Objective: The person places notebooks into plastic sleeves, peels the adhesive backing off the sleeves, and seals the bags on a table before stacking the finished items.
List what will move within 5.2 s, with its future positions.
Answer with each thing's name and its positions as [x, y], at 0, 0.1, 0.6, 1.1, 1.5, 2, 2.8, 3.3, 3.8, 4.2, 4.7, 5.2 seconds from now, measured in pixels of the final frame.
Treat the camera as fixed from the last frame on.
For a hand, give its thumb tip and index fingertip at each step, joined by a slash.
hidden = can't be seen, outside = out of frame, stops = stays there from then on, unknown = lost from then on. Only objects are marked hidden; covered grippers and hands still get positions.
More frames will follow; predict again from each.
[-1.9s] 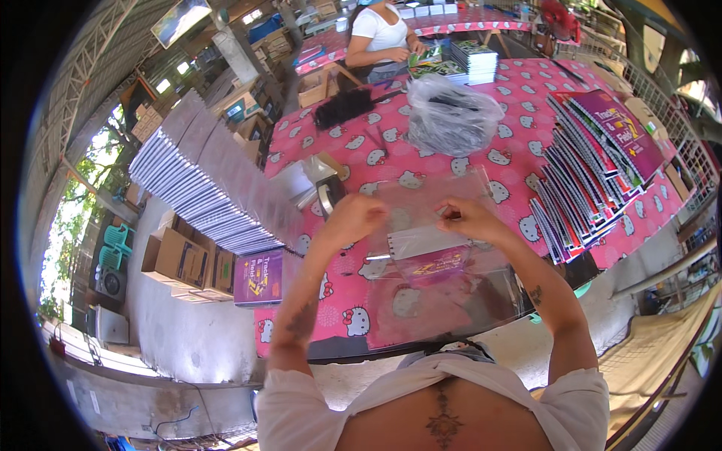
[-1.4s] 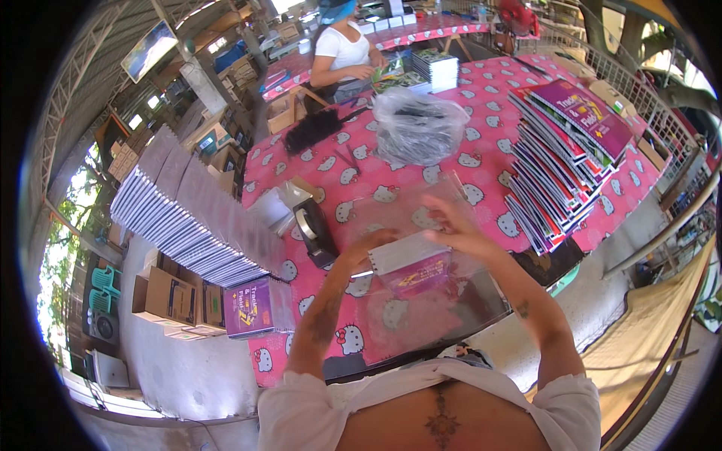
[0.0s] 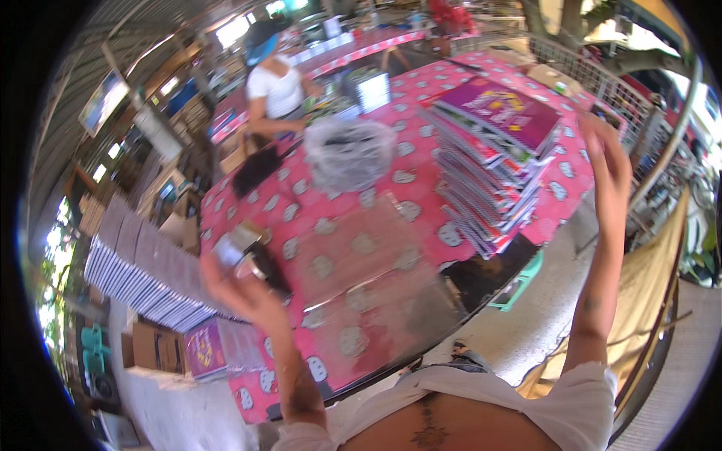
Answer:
bundle of purple Track & Field spiral notebooks: [494, 116] [494, 116] [501, 118] [504, 120] [504, 114] [430, 160] [268, 368] [270, 376] [264, 381] [277, 360] [367, 282] [368, 276]
left hand: [243, 266]/[208, 256] [408, 187]/[367, 144] [481, 159]/[488, 107] [489, 155]/[489, 105] [483, 150]/[485, 95] [428, 254]/[452, 249] [280, 386]/[258, 376] [279, 394]/[254, 376] [290, 390]/[236, 366] [280, 386]/[253, 369] [349, 284]/[341, 292] [361, 364]/[358, 360]
right hand: [589, 138]/[581, 121] [587, 88]/[581, 80] [517, 98]/[518, 100] [516, 95]/[516, 98] [522, 86]/[506, 84] [476, 107]/[428, 67] [289, 381]/[268, 343] [282, 383]/[265, 348] [291, 386]/[276, 352] [299, 376]/[279, 335] [397, 273]/[397, 278] [429, 344]/[427, 337]

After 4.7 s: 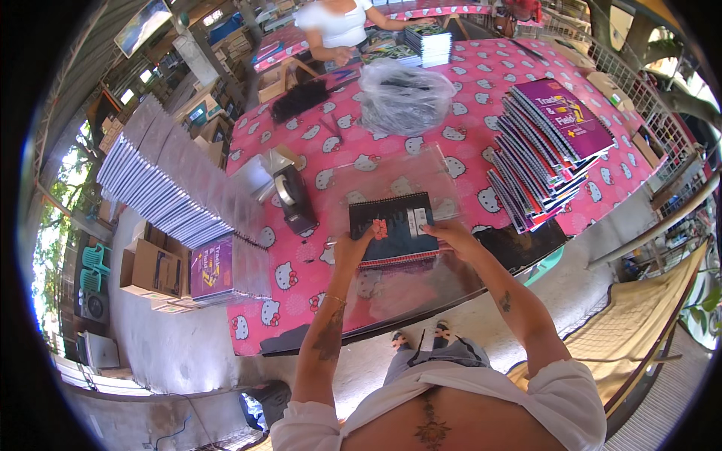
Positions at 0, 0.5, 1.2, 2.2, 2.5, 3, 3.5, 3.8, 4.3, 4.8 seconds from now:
clear plastic wrapping sheet: [397, 235] [400, 229] [395, 232] [397, 220] [395, 217] [393, 215] [395, 215] [399, 214] [393, 224] [405, 218]
left hand: [374, 229]/[362, 237] [368, 315]/[366, 310] [362, 299]/[359, 295] [347, 232]/[349, 238] [333, 225]/[337, 228] [377, 172]/[377, 169] [380, 176]/[382, 168] [386, 192]/[389, 182] [398, 228]/[401, 223] [409, 226]/[409, 213]
right hand: [426, 225]/[424, 232] [441, 306]/[440, 299] [442, 287]/[439, 278] [446, 218]/[444, 222] [391, 267]/[390, 243] [382, 272]/[378, 245] [387, 271]/[379, 245] [389, 268]/[381, 243] [390, 266]/[386, 242] [463, 196]/[467, 183]

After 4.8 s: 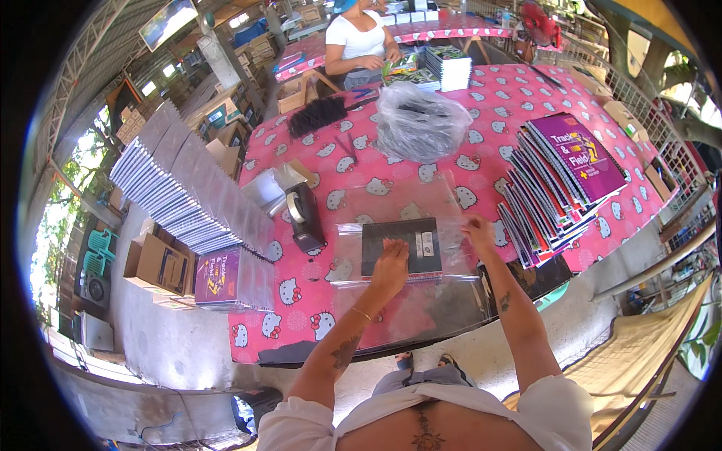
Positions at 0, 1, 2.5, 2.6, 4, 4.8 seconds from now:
bundle of purple Track & Field spiral notebooks: [400, 248] [400, 248] [381, 253] [381, 252] [372, 257] [382, 252]
clear plastic wrapping sheet: [402, 249] [390, 254] [378, 243] [378, 241] [369, 249] [381, 243]
left hand: [405, 257]/[405, 245] [297, 243]/[297, 244] [339, 261]/[337, 243] [337, 259]/[335, 241] [326, 233]/[327, 224] [362, 220]/[364, 214]
right hand: [460, 228]/[464, 214] [415, 287]/[411, 260] [404, 203]/[409, 212] [406, 195]/[410, 204] [339, 225]/[341, 211] [406, 242]/[400, 211]

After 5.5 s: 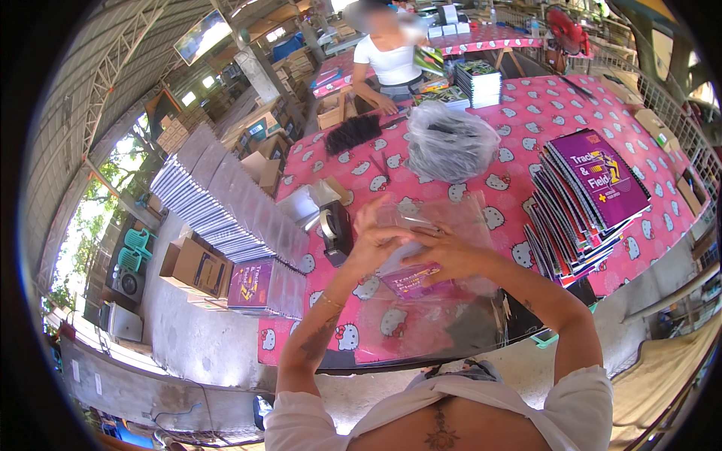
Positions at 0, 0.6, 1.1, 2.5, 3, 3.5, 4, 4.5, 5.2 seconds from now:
bundle of purple Track & Field spiral notebooks: [413, 267] [419, 264] [415, 267] [418, 268] [408, 271] [412, 270] [413, 263] [403, 275] [390, 285]
clear plastic wrapping sheet: [413, 258] [417, 254] [412, 257] [417, 263] [407, 266] [412, 265] [413, 263] [403, 264] [390, 279]
left hand: [403, 242]/[407, 235] [403, 248]/[394, 234] [395, 232]/[391, 208] [337, 237]/[331, 237] [327, 261]/[327, 263] [403, 253]/[405, 253] [420, 264]/[410, 231] [378, 285]/[367, 264] [334, 250]/[337, 251]
right hand: [429, 286]/[407, 262] [405, 227]/[393, 206] [411, 215]/[405, 216] [419, 246]/[416, 235] [418, 244]/[416, 233] [414, 246]/[412, 229] [402, 319]/[391, 305] [424, 278]/[426, 251] [366, 271]/[367, 252]

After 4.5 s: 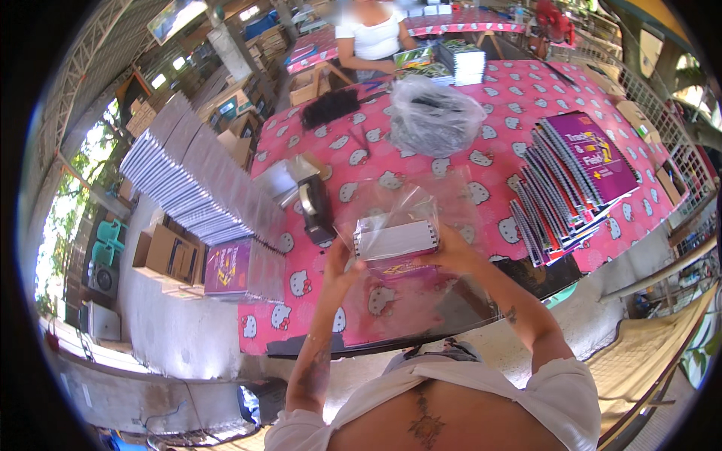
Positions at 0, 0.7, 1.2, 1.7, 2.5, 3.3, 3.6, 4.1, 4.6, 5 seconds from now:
clear plastic wrapping sheet: [396, 237] [394, 249] [391, 250] [399, 243] [387, 237] [400, 253] [402, 244] stops
left hand: [369, 259]/[356, 238] [318, 225]/[321, 225] [340, 226]/[345, 217] [374, 225]/[377, 219] [354, 228]/[355, 209] [387, 257]/[388, 232] [386, 228]/[384, 208] [319, 220]/[320, 221] [382, 216]/[377, 211] [375, 234]/[385, 229]
right hand: [420, 251]/[419, 223] [361, 243]/[363, 222] [356, 255]/[355, 233] [424, 267]/[418, 236] [390, 203]/[387, 185] [411, 258]/[406, 241] [407, 234]/[405, 214] [408, 228]/[406, 215] [410, 228]/[407, 214] [419, 236]/[428, 197]

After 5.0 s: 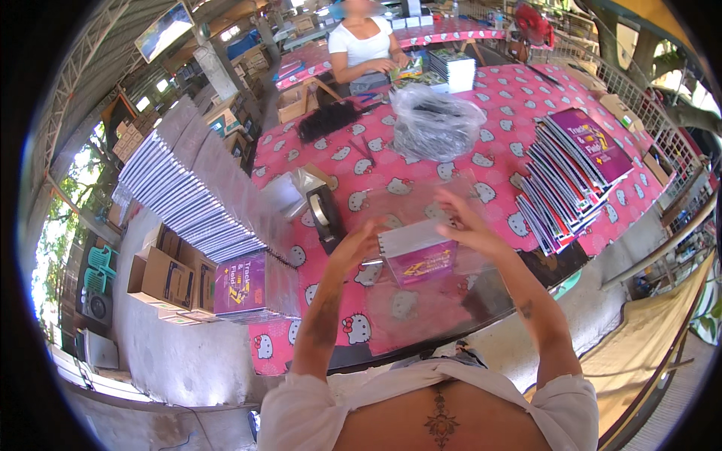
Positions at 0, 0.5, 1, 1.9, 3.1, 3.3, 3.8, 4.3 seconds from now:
bundle of purple Track & Field spiral notebooks: [417, 251] [263, 292] [228, 282] stops
bundle of purple Track & Field spiral notebooks: [588, 148] [588, 148] [588, 148] [587, 147] [583, 149] [586, 149] [604, 138] [351, 290]
clear plastic wrapping sheet: [417, 250] [261, 291] [231, 282] stops
left hand: [391, 239]/[399, 234] [255, 311]/[236, 303] [219, 291]/[210, 310] [554, 171]/[573, 141] [555, 172]/[577, 142] [555, 172]/[578, 143] [556, 178]/[593, 167] [355, 314]/[302, 294]
right hand: [440, 235]/[442, 197] [441, 238]/[429, 199] [601, 183]/[597, 151] [588, 125]/[576, 131] [580, 129]/[575, 131] [581, 130]/[577, 131] [616, 119]/[598, 118] [392, 291]/[380, 229]

